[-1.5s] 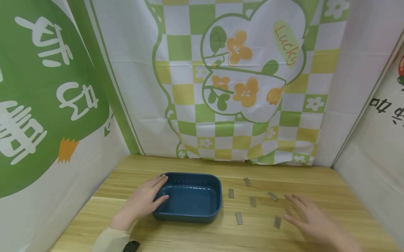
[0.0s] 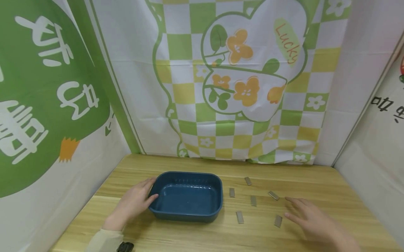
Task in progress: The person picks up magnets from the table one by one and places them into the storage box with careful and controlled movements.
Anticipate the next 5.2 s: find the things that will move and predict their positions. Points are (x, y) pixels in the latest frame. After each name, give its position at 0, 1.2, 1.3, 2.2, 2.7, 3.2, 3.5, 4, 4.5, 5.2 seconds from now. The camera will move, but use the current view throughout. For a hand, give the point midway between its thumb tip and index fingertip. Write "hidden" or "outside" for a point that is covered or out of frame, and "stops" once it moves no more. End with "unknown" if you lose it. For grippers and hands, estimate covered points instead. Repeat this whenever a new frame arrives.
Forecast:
right hand: (278, 202) (277, 198) (277, 197) (275, 194) (274, 193) (273, 193) (271, 192) stops

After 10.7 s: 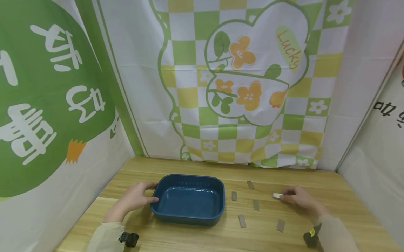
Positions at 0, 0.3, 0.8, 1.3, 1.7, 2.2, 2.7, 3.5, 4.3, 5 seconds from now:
small flat rectangular silver magnet: (278, 196) (278, 195) (278, 195) (276, 194) (273, 193) (270, 191) (266, 190) (261, 188) (254, 186) (247, 184)
right hand: (272, 195) (272, 194) (272, 193) (271, 192) (268, 191) (265, 190) (262, 187) (257, 186) (250, 185) (243, 183)

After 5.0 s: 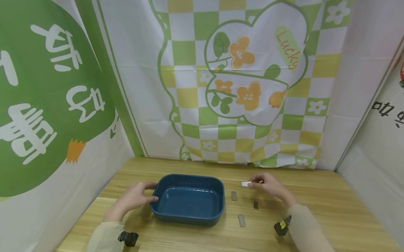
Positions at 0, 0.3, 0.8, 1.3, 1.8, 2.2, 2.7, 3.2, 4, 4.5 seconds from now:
small flat rectangular silver magnet: (247, 184) (243, 183) (235, 180) (230, 179) (224, 180) (220, 180) (215, 180) (209, 180) (201, 180) (197, 180)
right hand: (242, 183) (239, 182) (231, 179) (226, 178) (221, 179) (217, 179) (213, 179) (207, 178) (199, 178) (195, 178)

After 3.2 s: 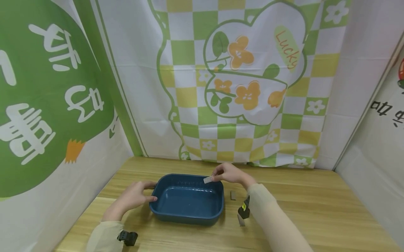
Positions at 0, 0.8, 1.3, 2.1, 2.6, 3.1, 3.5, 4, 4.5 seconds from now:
small flat rectangular silver magnet: (208, 179) (201, 180) (196, 180) (191, 179) (189, 182) (187, 184) (188, 188) (197, 203) (197, 203)
right hand: (206, 178) (199, 178) (194, 178) (189, 177) (188, 179) (187, 182) (187, 184) (188, 180) (191, 179)

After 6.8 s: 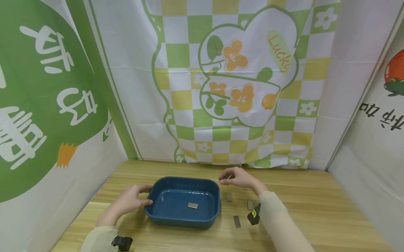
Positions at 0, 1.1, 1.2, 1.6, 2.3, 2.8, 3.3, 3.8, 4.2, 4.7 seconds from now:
right hand: (214, 179) (232, 185) (233, 185) (239, 188) (250, 194) (255, 197) (261, 203) (267, 209) (269, 212) (269, 215)

